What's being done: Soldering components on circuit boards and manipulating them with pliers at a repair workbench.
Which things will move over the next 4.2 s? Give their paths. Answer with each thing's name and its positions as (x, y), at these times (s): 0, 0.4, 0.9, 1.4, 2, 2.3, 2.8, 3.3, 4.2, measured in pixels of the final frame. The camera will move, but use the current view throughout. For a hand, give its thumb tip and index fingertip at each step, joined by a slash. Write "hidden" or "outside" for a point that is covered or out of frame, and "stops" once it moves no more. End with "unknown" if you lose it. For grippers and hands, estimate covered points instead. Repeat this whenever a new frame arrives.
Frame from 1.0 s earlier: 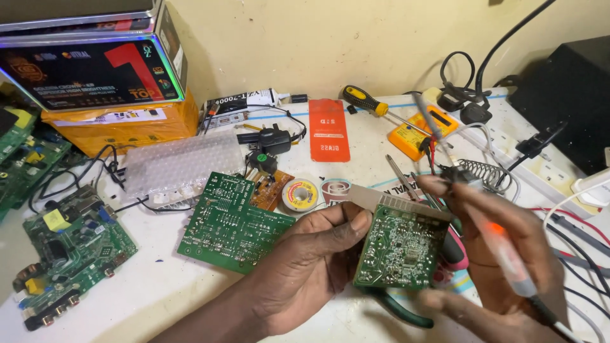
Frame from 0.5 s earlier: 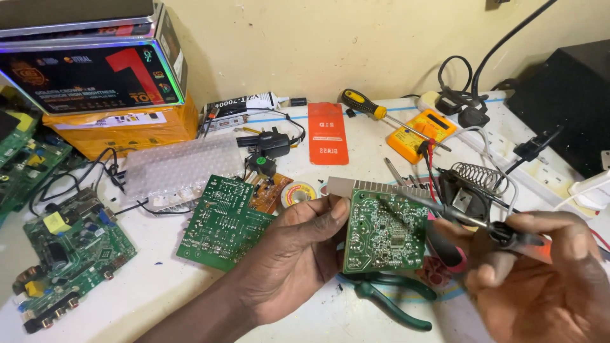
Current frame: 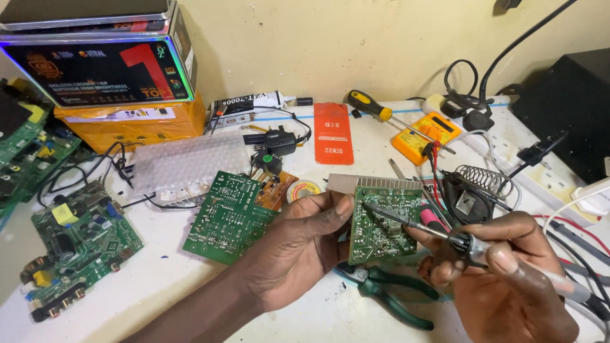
soldering iron with translucent handle: (484, 252) (483, 253) (484, 253) (477, 263) (477, 264) (476, 263) (474, 261) (477, 263) (472, 262)
left hand: (350, 204)/(370, 191) (348, 205)/(351, 201) (350, 205)/(347, 212) (349, 205)/(347, 204) (347, 201)/(359, 199) (347, 201)/(350, 202) (345, 204)/(346, 200) (346, 202)/(353, 194) (347, 202)/(357, 194)
right hand: (499, 255)/(479, 239) (496, 253)/(478, 240) (491, 252)/(477, 243) (483, 279)/(473, 248) (478, 279)/(477, 250) (481, 281)/(476, 248) (479, 272)/(472, 244) (482, 275)/(471, 248) (474, 275)/(472, 248)

